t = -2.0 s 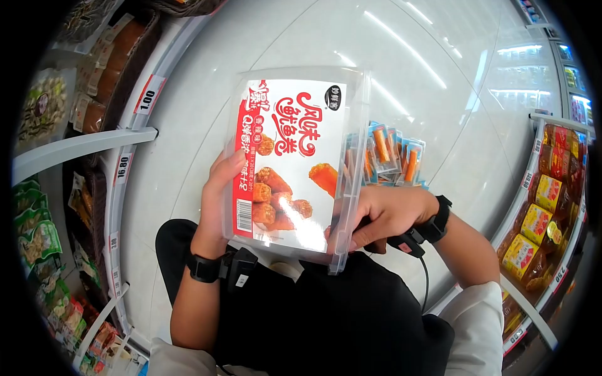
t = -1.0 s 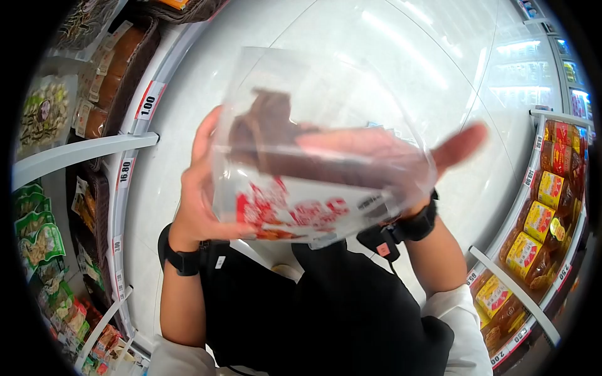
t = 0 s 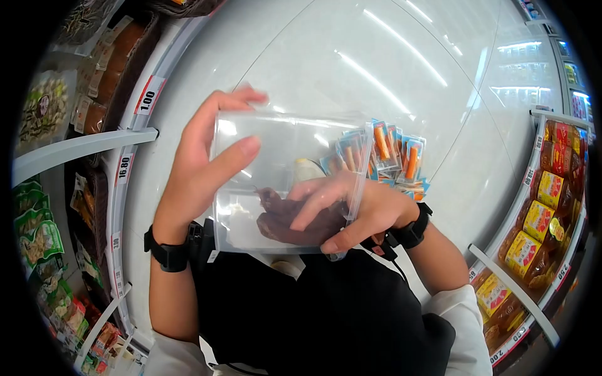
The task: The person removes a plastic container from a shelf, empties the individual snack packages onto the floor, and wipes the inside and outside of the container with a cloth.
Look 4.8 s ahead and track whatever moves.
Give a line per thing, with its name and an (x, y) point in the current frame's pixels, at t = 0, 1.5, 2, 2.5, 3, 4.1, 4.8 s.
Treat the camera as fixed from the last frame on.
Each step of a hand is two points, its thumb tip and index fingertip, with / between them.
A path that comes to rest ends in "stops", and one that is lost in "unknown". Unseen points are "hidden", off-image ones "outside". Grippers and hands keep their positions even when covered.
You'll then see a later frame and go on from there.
clear plastic container with label: (290, 182) (312, 185) (324, 186) (324, 187) (328, 186) (334, 189) (347, 193)
brown cloth: (296, 219) (333, 164) (344, 164) (351, 159) (350, 170) (357, 184) (369, 211)
left hand: (259, 139)/(255, 104) (320, 179)/(295, 141) (326, 171)/(311, 132) (330, 175)/(315, 136) (323, 178)/(310, 139) (331, 180)/(317, 141) (339, 179)/(330, 142)
right hand: (325, 246)/(295, 229) (352, 187)/(344, 181) (361, 190)/(352, 183) (369, 186)/(367, 185) (371, 198)/(362, 191) (375, 206)/(367, 202) (377, 225)/(372, 224)

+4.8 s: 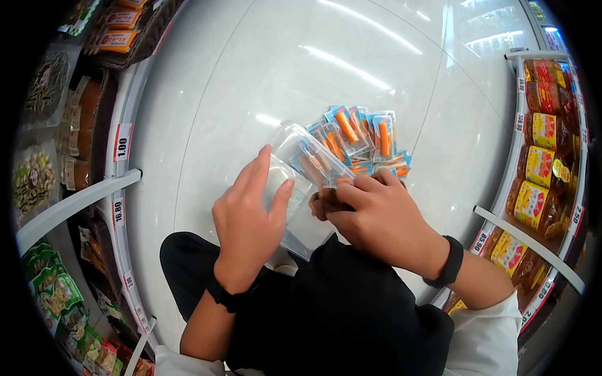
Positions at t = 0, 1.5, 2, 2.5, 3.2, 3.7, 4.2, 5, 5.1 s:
clear plastic container with label: (296, 190) (303, 189) (278, 204) (256, 216) (275, 211) (277, 212) (278, 212) (282, 212) (284, 211)
brown cloth: (327, 202) (354, 193) (336, 193) (299, 190) (310, 181) (316, 182) (328, 188) (316, 176) (315, 175)
left hand: (285, 179)/(267, 146) (277, 178)/(266, 149) (253, 205)/(223, 150) (241, 181)/(227, 168) (263, 170)/(245, 162) (264, 170)/(246, 162) (265, 171)/(246, 164) (270, 170)/(251, 163) (273, 170)/(254, 164)
right hand: (340, 215)/(334, 215) (368, 217)/(358, 201) (339, 212)/(334, 197) (298, 194)/(306, 188) (306, 181)/(320, 172) (297, 182)/(301, 172) (324, 174)/(317, 163) (302, 177)/(310, 172) (302, 172)/(312, 169)

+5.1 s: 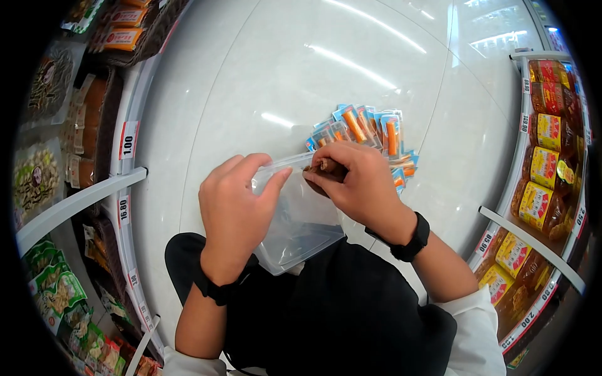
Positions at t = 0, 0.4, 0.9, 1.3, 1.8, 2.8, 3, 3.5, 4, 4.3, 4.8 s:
clear plastic container with label: (294, 210) (294, 208) (291, 208) (295, 207) (279, 212) (272, 212) (274, 213) (276, 193) (283, 209) (279, 210) (277, 210)
brown cloth: (325, 174) (325, 184) (321, 173) (323, 189) (319, 204) (313, 207) (312, 206) (368, 125) (344, 181) (335, 192) (330, 194)
left hand: (284, 169)/(265, 162) (285, 167)/(265, 160) (283, 168)/(265, 161) (285, 171)/(269, 164) (279, 182)/(264, 174) (282, 181)/(267, 174) (280, 183)/(266, 177) (258, 191)/(242, 163) (279, 184)/(264, 156) (279, 184)/(265, 155) (282, 187)/(268, 155)
right hand: (312, 171)/(322, 168) (316, 185)/(313, 176) (313, 167)/(326, 161) (312, 171)/(320, 170) (299, 181)/(306, 182) (300, 182)/(304, 189) (299, 183)/(304, 187) (346, 128)/(344, 127) (323, 197)/(321, 197) (314, 200)/(315, 204) (307, 194)/(316, 204)

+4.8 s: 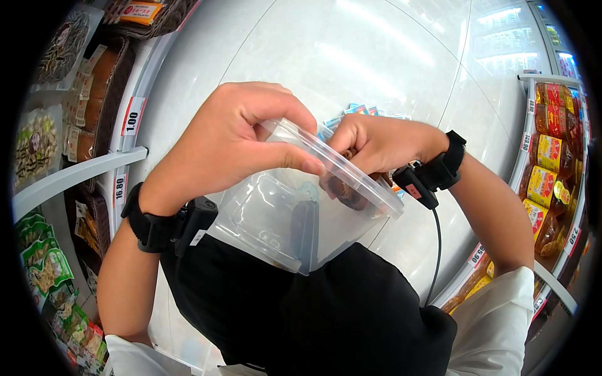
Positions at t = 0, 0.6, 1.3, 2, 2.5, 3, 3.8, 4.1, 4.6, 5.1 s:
clear plastic container with label: (300, 196) (302, 195) (306, 197) (301, 203) (305, 206) (306, 205) (301, 189) (312, 180) (306, 171) (310, 177)
brown cloth: (352, 185) (350, 195) (347, 200) (342, 203) (347, 202) (345, 213) (327, 198) (332, 202) (319, 193) (321, 198)
left hand: (308, 172)/(297, 138) (304, 169)/(290, 140) (307, 170)/(294, 141) (317, 188)/(307, 158) (324, 187)/(315, 160) (324, 185)/(315, 157) (333, 157)/(326, 117) (322, 189)/(310, 144) (309, 219)/(318, 142) (311, 221)/(327, 148)
right hand: (330, 183)/(335, 194) (331, 189)/(332, 198) (328, 199)/(330, 203) (328, 200)/(330, 207) (338, 202)/(338, 207) (331, 220)/(336, 223) (310, 186)/(298, 182) (316, 161)/(301, 163) (339, 129)/(301, 161) (331, 207)/(308, 173)

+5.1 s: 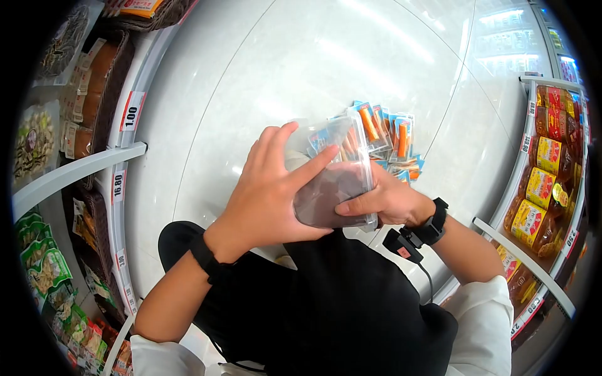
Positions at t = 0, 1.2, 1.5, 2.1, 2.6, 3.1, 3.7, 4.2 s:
brown cloth: (329, 197) (341, 180) (335, 192) (343, 193) (358, 196) (348, 170) (350, 185) (337, 191)
left hand: (318, 220)/(337, 147) (319, 227)/(330, 150) (323, 228)/(322, 139) (325, 225)/(330, 144) (318, 226)/(325, 142) (322, 224)/(325, 141) (321, 228)/(324, 145) (317, 213)/(316, 127)
right hand: (339, 207)/(315, 171) (366, 130)/(328, 149) (361, 145)/(309, 150) (341, 183)/(327, 166) (336, 182)/(336, 187) (355, 156)/(342, 141) (346, 167)/(334, 159) (356, 171)/(333, 160)

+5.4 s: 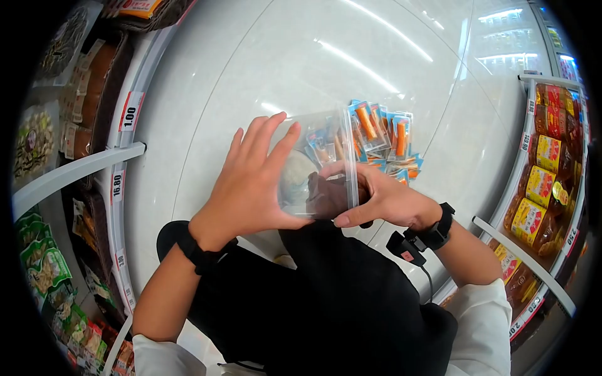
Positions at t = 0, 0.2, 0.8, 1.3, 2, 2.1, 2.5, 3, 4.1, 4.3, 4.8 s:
clear plastic container with label: (306, 166) (307, 167) (303, 165) (297, 165) (303, 164) (303, 162) (307, 162) (308, 159) (310, 157) (311, 157) (313, 150)
brown cloth: (334, 196) (339, 196) (333, 195) (328, 194) (336, 193) (335, 192) (343, 192) (339, 186) (340, 183) (343, 185) (339, 176)
left hand: (298, 210)/(301, 123) (299, 210)/(303, 124) (297, 208)/(298, 122) (293, 207)/(291, 122) (298, 206)/(296, 120) (299, 205)/(295, 120) (304, 205)/(300, 118) (304, 203)/(301, 117) (308, 203)/(300, 116) (307, 203)/(300, 116) (310, 195)/(301, 110)
right hand: (335, 220)/(324, 178) (339, 218)/(325, 177) (337, 211)/(323, 178) (330, 201)/(315, 180) (336, 197)/(320, 179) (338, 197)/(321, 178) (346, 192)/(329, 166) (346, 180)/(326, 166) (346, 154)/(329, 155) (349, 148)/(331, 155) (354, 156)/(333, 154)

